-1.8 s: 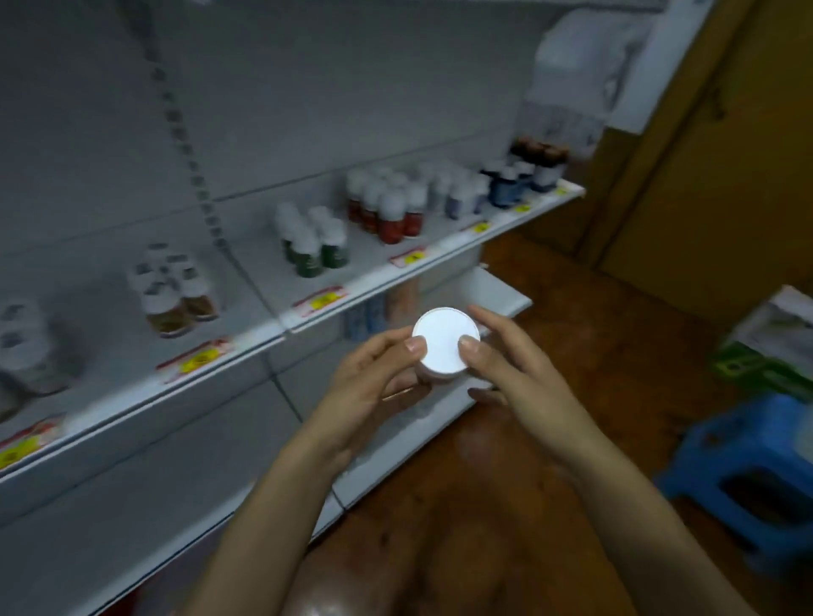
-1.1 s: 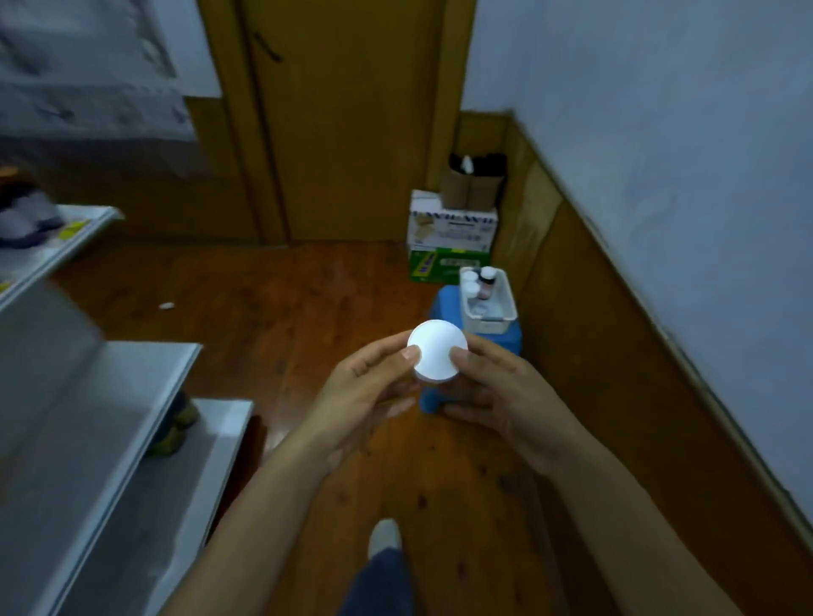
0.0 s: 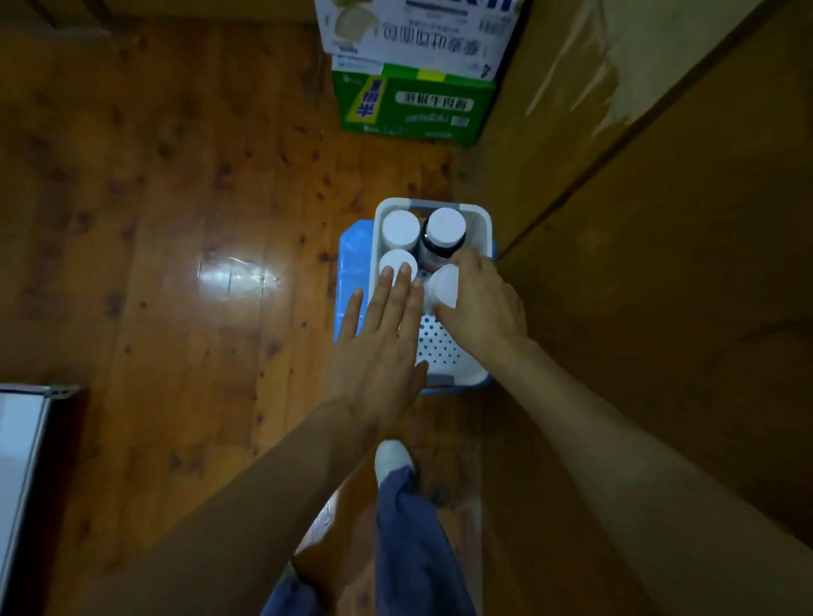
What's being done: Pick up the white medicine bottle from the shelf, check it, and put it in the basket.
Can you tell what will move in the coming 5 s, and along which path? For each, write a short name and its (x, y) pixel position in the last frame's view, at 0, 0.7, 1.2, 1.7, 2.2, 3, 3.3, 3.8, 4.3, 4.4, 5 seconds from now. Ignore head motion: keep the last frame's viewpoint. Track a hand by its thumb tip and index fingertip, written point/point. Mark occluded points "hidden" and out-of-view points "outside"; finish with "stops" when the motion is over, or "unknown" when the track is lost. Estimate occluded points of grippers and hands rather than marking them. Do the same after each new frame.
white medicine bottle with plain cap: (443, 288) (434, 269) outside hidden hidden hidden hidden hidden hidden hidden hidden
left hand: (428, 361)/(414, 274) (399, 329)/(386, 250) outside unknown
right hand: (432, 297)/(455, 248) (410, 296)/(447, 238) outside unknown

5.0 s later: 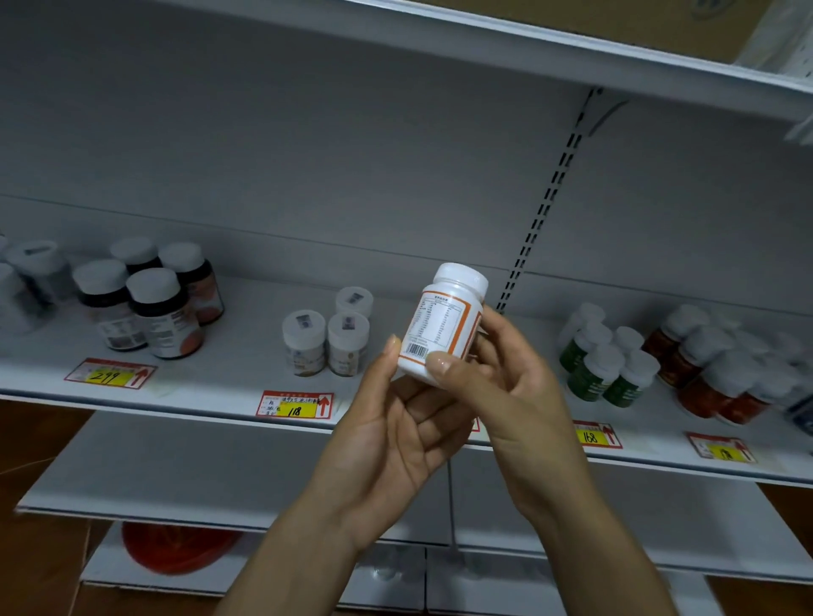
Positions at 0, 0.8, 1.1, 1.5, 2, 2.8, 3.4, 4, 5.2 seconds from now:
white bottle with orange label: (442, 325) (393, 305) (430, 294) (429, 300) (432, 311) (413, 314) (450, 308) (449, 305) (451, 338)
left hand: (404, 343)/(474, 354) (416, 352)/(386, 323) (431, 351)/(407, 312) (383, 328)/(401, 303) (415, 333)/(444, 320) (416, 341)/(400, 317) (438, 341)/(434, 313) (431, 339)/(435, 309) (447, 379)/(435, 316)
right hand: (432, 367)/(446, 299) (409, 363)/(409, 314) (424, 343)/(426, 307) (442, 337)/(414, 321) (459, 333)/(408, 331) (438, 353)/(432, 345) (428, 349)/(461, 305) (426, 338)/(465, 289) (440, 389)/(437, 301)

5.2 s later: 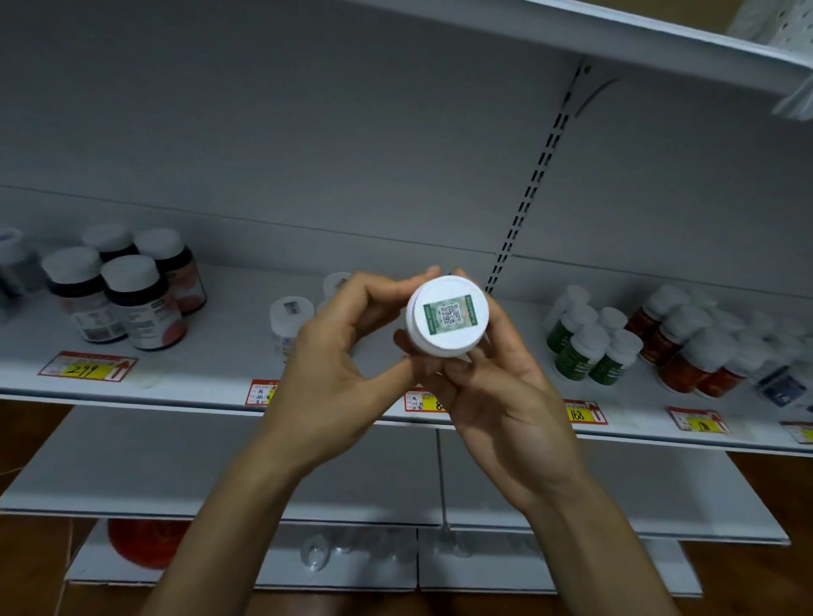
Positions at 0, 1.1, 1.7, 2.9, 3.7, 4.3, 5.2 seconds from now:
white bottle with orange label: (446, 318) (420, 331) (460, 349) (474, 341) hidden hidden hidden
white bottle with orange label: hidden hidden hidden (445, 333) (441, 321) (453, 312) (467, 309)
left hand: (443, 358)/(431, 294) (416, 343)/(393, 282) (445, 339)/(443, 301) (453, 340)/(443, 319) (455, 327)/(434, 274) (470, 328)/(438, 255) (469, 325)/(448, 287)
right hand: (436, 368)/(431, 280) (445, 350)/(400, 365) (444, 379)/(463, 340) (462, 359)/(478, 336) (432, 365)/(457, 315) (484, 339)/(436, 334) (445, 356)/(492, 306)

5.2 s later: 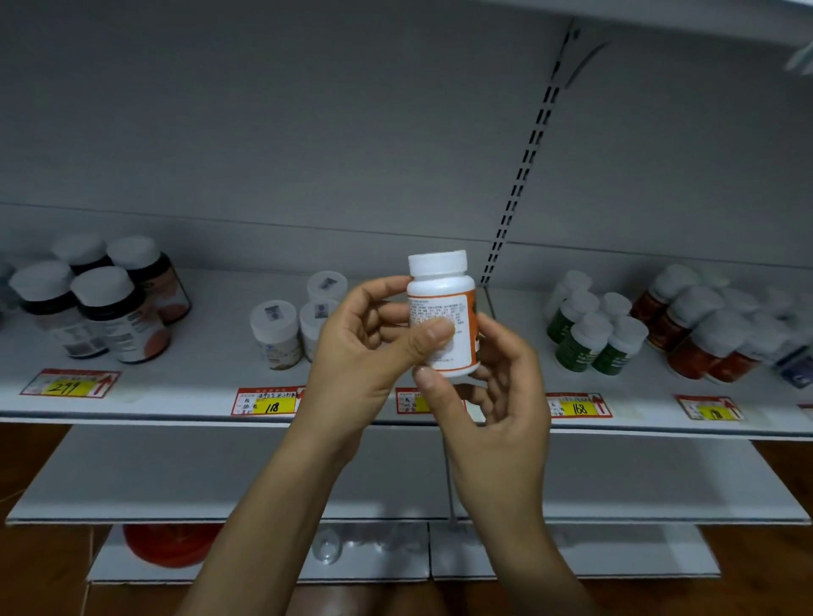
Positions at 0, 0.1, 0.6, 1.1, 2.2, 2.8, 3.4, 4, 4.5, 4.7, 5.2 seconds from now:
white bottle with orange label: (442, 314) (440, 311) (453, 298) (417, 292) (438, 315) (438, 342) (430, 340) (432, 340) hidden hidden hidden
white bottle with orange label: (459, 301) (459, 301) (459, 301) (459, 301) (459, 301) (459, 301) (459, 301) (470, 287) (467, 291) (448, 284) (427, 285)
left hand: (444, 332)/(422, 289) (445, 326)/(425, 288) (454, 309)/(470, 306) (436, 315)/(423, 293) (462, 355)/(432, 287) (414, 308)/(445, 325) (443, 349)/(422, 334) (451, 355)/(424, 327) (480, 323)/(462, 295) (445, 299)/(467, 309) (401, 287)/(464, 300)
right hand: (418, 368)/(470, 309) (421, 358)/(462, 313) (494, 327)/(432, 329) (407, 370)/(448, 302) (451, 366)/(432, 317) (426, 364)/(456, 355) (481, 312)/(485, 303) (461, 279)/(474, 281) (508, 249)/(482, 273) (477, 282)/(446, 283) (420, 313)/(445, 275)

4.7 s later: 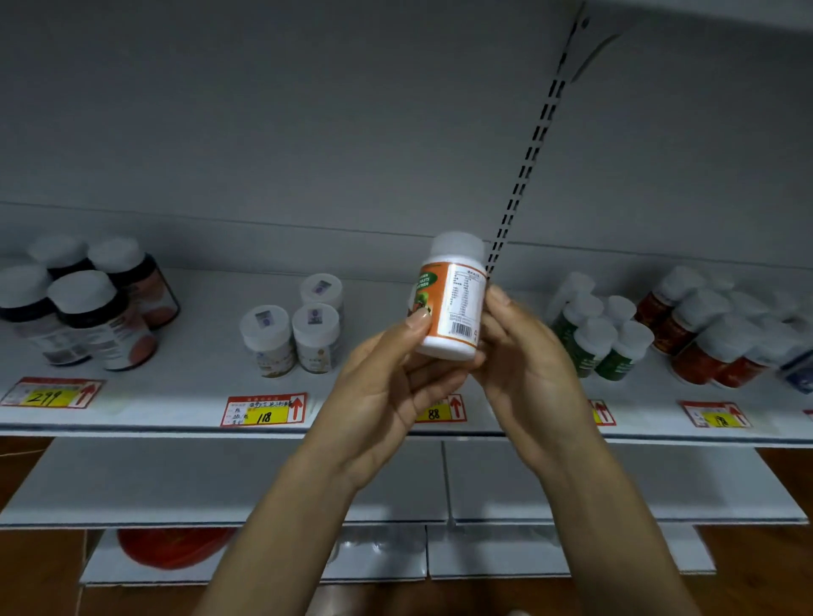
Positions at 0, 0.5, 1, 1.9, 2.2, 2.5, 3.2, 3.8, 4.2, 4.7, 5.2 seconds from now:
white bottle with orange label: (450, 296) (427, 299) (432, 306) (428, 279) (463, 285) (465, 302) (463, 337) (473, 346) (503, 321) (467, 305) hidden
white bottle with orange label: (429, 299) (429, 299) (429, 299) (429, 299) (429, 299) (429, 299) (429, 299) (429, 299) (429, 299) (429, 299) (417, 310)
left hand: (446, 314)/(470, 324) (399, 302)/(467, 315) (396, 320)/(470, 331) (371, 302)/(406, 274) (392, 311)/(409, 290) (408, 314)/(421, 291) (489, 357)/(479, 352) (489, 384)/(459, 323) (517, 345)/(492, 298) (438, 397)/(443, 336) (445, 366)/(409, 306)
right hand: (481, 294)/(446, 292) (419, 331)/(446, 287) (454, 309)/(449, 295) (421, 340)/(455, 284) (432, 332)/(480, 289) (439, 337)/(469, 310) (469, 345)/(422, 407) (525, 339)/(488, 339) (500, 317)/(522, 286) (455, 305)/(474, 305) (399, 298)/(417, 276)

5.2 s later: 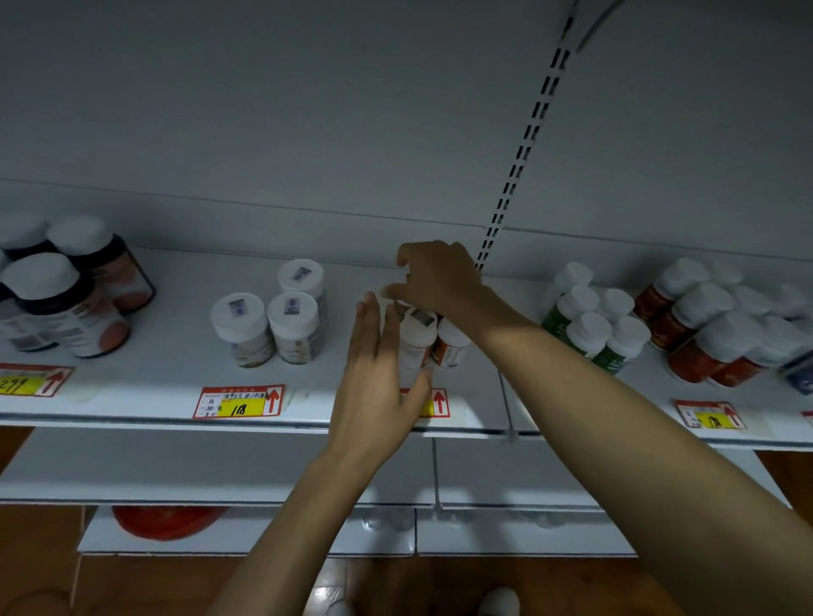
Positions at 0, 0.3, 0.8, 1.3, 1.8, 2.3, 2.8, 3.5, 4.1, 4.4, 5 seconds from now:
white bottle with orange label: (399, 302) (366, 268) (326, 340) (343, 352) (330, 339) (319, 349) (283, 320) (363, 342) (369, 308) (427, 239) (407, 297)
left hand: (426, 362)/(390, 298) (394, 338)/(337, 272) (381, 350)/(399, 331) (393, 374)/(369, 316) (363, 374)/(366, 317) (313, 356)/(395, 326) (313, 329)/(342, 301) (374, 353)/(360, 312) (394, 345)/(358, 306) (419, 304)/(385, 243) (407, 383)/(425, 332)
right hand: (383, 287)/(404, 264) (364, 251)/(371, 224) (402, 262)/(376, 258) (406, 293)/(380, 273) (382, 311)/(375, 262) (421, 267)/(390, 269) (365, 335)/(376, 273) (384, 328)/(381, 294) (442, 264)/(435, 245) (450, 226)/(469, 200) (401, 298)/(424, 274)

